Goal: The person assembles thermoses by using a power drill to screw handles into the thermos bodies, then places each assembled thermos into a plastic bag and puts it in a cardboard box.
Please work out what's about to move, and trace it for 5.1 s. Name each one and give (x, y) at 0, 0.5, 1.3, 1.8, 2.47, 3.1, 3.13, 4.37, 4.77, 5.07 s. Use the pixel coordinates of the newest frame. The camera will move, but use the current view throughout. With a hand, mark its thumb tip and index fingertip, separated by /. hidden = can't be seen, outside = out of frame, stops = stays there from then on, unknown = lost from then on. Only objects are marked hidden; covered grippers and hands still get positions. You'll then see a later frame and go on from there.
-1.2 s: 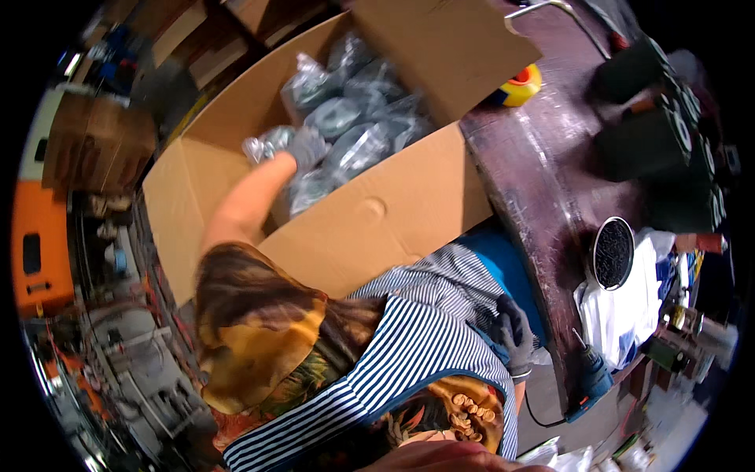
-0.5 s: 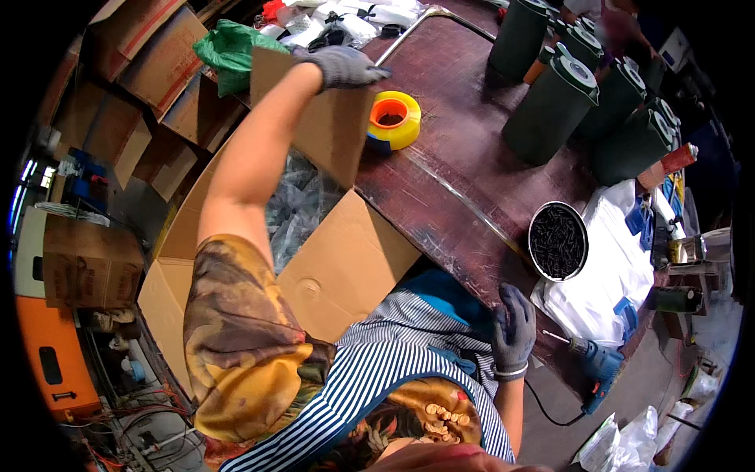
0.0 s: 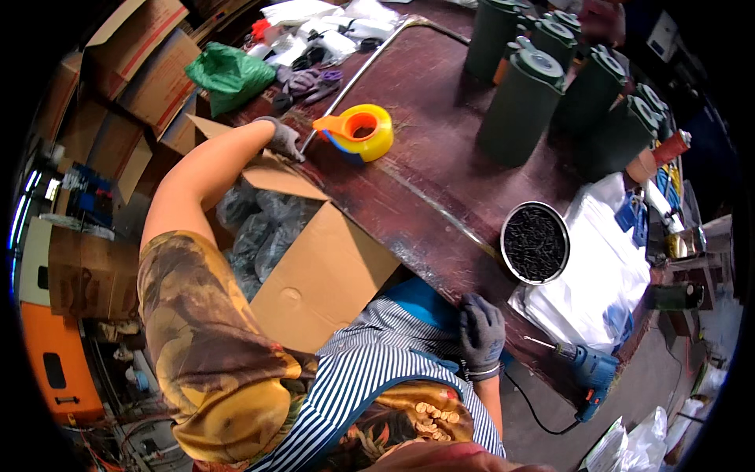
L-shaped metal hook rod: (356, 78) (337, 66) (414, 50) (418, 58) (445, 33) (457, 82) (446, 76) (370, 232) (345, 70) (309, 56)
dark green thermos: (519, 109) (519, 109) (519, 109) (519, 109) (519, 109) (519, 109) (519, 109) (426, 260) (428, 235) (428, 235)
dark green thermos: (490, 38) (490, 38) (490, 38) (490, 38) (490, 38) (511, 55) (500, 46) (469, 53) (471, 38) (471, 38)
dark green thermos: (552, 50) (552, 50) (552, 50) (552, 50) (552, 50) (573, 85) (566, 76) (463, 110) (468, 99) (468, 99)
dark green thermos: (567, 26) (567, 26) (567, 26) (567, 26) (567, 26) (591, 46) (582, 35) (556, 92) (544, 71) (544, 71)
dark green thermos: (587, 93) (587, 93) (587, 93) (587, 93) (587, 93) (602, 114) (597, 105) (529, 166) (526, 154) (526, 154)
left hand: (303, 165)/(296, 150) (274, 154)/(272, 140) (383, 90)/(380, 93) (405, 106)/(402, 110) (403, 85)/(407, 79) (417, 106)/(420, 105) (414, 105)/(417, 103) (346, 296)/(348, 273) (319, 116)/(326, 124) (319, 89)/(304, 81)
right hand: (464, 318)/(468, 300) (448, 322)/(452, 304) (455, 317)/(461, 300) stops

